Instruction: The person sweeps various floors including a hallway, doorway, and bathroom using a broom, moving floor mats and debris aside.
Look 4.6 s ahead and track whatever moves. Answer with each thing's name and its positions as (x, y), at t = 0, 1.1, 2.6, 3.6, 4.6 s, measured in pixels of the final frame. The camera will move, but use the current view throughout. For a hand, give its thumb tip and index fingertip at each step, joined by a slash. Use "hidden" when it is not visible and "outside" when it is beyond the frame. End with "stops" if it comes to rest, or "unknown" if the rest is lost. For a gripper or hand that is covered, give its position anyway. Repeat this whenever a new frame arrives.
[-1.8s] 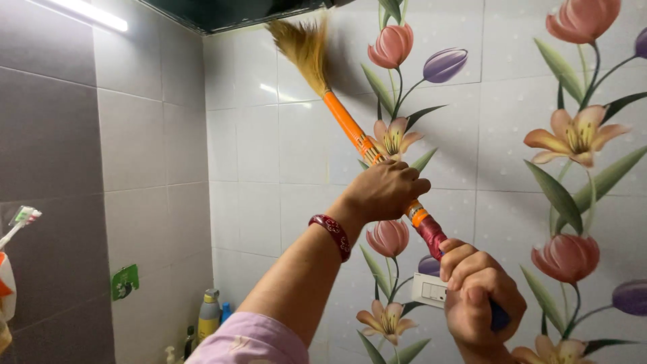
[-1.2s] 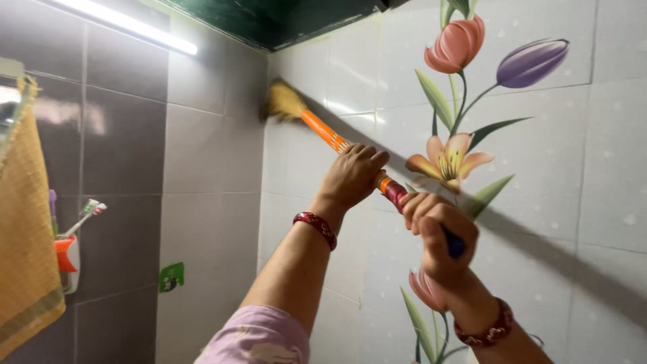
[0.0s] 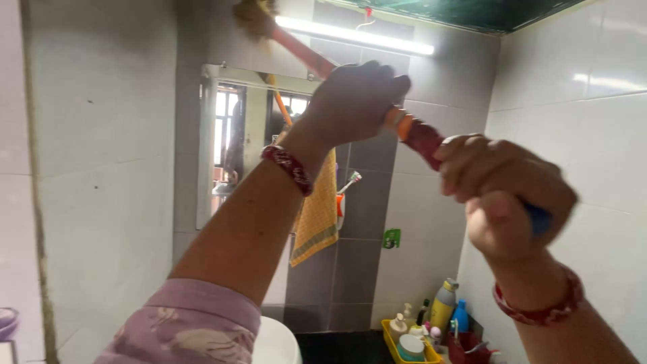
grass broom with orange handle: (311, 59) (491, 307) outside outside outside
left hand: (389, 107)/(396, 93) (583, 327)/(564, 311) unknown
right hand: (491, 192)/(473, 208) outside unknown

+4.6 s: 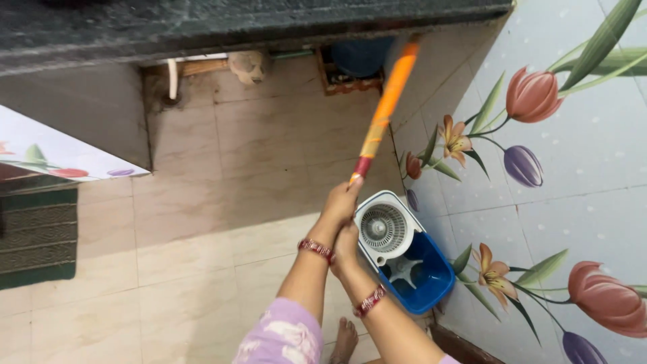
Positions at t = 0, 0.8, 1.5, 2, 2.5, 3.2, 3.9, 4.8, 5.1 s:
grass broom with orange handle: (394, 89) (90, 108) (137, 127) (262, 106) (361, 127) (287, 188) (306, 240) (284, 70) (180, 86)
left hand: (354, 179)/(353, 196) (182, 180)/(179, 179) (235, 242)/(221, 226) (294, 209)/(276, 193) (363, 237)/(354, 213) (360, 253)/(356, 245) (401, 245)/(406, 229) (334, 109)/(338, 94) (285, 90)/(275, 89)
right hand: (342, 215)/(332, 209) (174, 188)/(175, 197) (215, 250)/(212, 250) (285, 213)/(276, 216) (358, 246)/(346, 252) (366, 269)/(363, 266) (434, 249)/(419, 258) (311, 96)/(315, 105) (271, 54)/(280, 73)

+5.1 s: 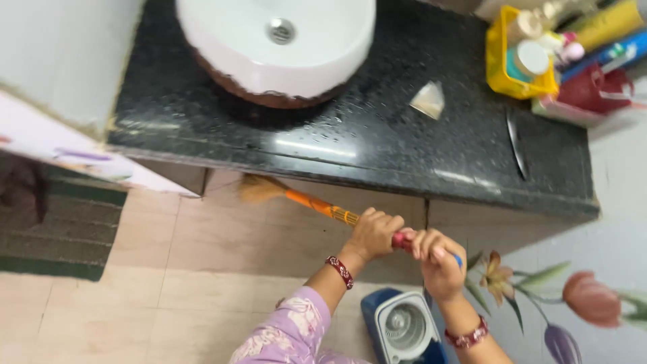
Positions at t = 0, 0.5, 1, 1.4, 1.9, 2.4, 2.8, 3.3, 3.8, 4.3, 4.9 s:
grass broom with orange handle: (315, 204) (244, 266) (319, 344) outside outside outside outside outside outside outside outside
left hand: (401, 234)/(393, 230) (327, 245)/(316, 247) (369, 303)/(366, 294) (210, 348)/(204, 349) outside (32, 324)/(14, 319) outside (62, 354)/(55, 356) (14, 290)/(0, 290) outside outside
right hand: (432, 249)/(430, 261) (344, 262)/(346, 271) (358, 345)/(360, 339) outside outside outside outside outside outside outside outside

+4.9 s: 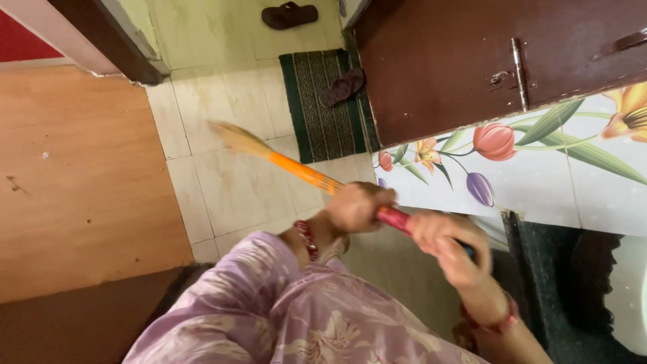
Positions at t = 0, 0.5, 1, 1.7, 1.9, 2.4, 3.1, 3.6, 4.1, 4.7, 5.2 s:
grass broom with orange handle: (301, 172) (281, 195) (312, 193) (279, 240) (218, 256) (306, 122) (271, 88) (291, 52) (284, 55) (337, 60) (343, 57)
green patterned doormat: (323, 104) (323, 104) (323, 104) (323, 104) (323, 104) (323, 104) (323, 104) (323, 104) (323, 104) (323, 104) (303, 73)
dark brown flip-flop: (342, 88) (342, 88) (342, 88) (342, 88) (342, 88) (342, 88) (342, 88) (347, 85) (349, 68) (314, 20) (314, 20)
left hand: (380, 219)/(386, 207) (333, 224)/(335, 218) (382, 231)/(380, 219) (362, 238)/(357, 223) (307, 239)/(300, 231) (404, 174)/(403, 166) (329, 123)/(329, 130) (326, 108)/(318, 96) (335, 82)/(330, 81) (279, 81)/(268, 82) (309, 75)/(298, 79)
right hand: (439, 239)/(436, 253) (360, 225)/(355, 234) (411, 255)/(411, 262) (396, 226)/(399, 239) (331, 226)/(330, 237) (450, 192)/(437, 173) (338, 165)/(344, 164) (318, 125)/(322, 122) (307, 128)/(310, 126) (339, 108)/(343, 110) (351, 149)/(355, 147)

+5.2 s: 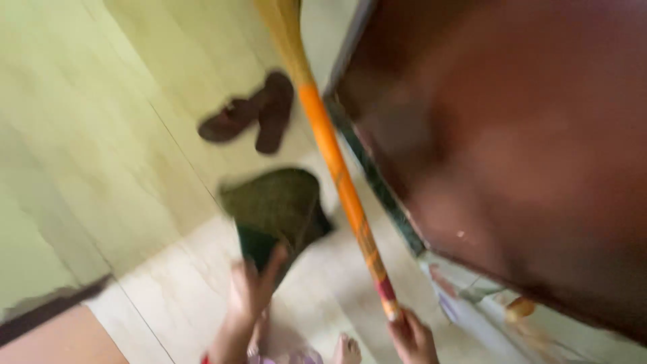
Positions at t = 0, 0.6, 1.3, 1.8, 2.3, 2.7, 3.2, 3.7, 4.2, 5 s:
grass broom with orange handle: (329, 147) (116, 182) hidden hidden outside outside outside outside outside outside
green patterned doormat: (275, 214) outside outside outside outside hidden hidden hidden hidden hidden
left hand: (278, 255)/(265, 256) outside outside outside outside outside unknown
right hand: (388, 314)/(391, 300) outside outside outside outside outside outside outside outside outside

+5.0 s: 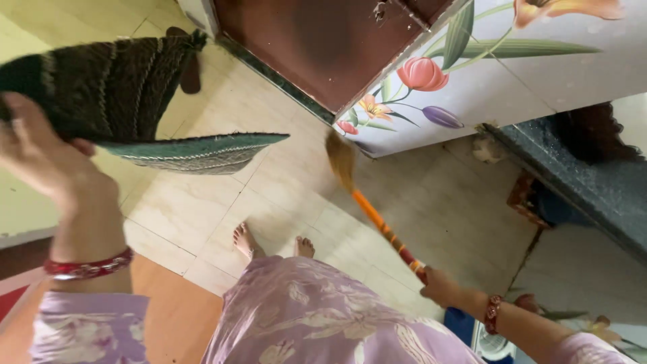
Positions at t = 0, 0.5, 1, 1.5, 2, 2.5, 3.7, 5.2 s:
grass broom with orange handle: (368, 208) (294, 155) (282, 126) (286, 71) (250, 148) (229, 206) (233, 34) outside
green patterned doormat: (126, 106) (101, 109) (89, 121) (80, 138) (60, 113) (147, 118) (300, 124) (300, 124)
brown door with metal latch: (318, 45) (318, 45) (318, 45) (318, 45) (318, 45) (318, 45) (318, 45) outside
left hand: (23, 107)/(39, 106) outside outside outside outside (16, 51)/(35, 63) (315, 44)/(314, 34) outside
right hand: (418, 286)/(418, 272) (394, 229)/(389, 211) (384, 172)/(380, 163) (363, 125)/(361, 123) (357, 140)/(351, 138) (321, 181)/(316, 179) outside (348, 52)/(356, 54)

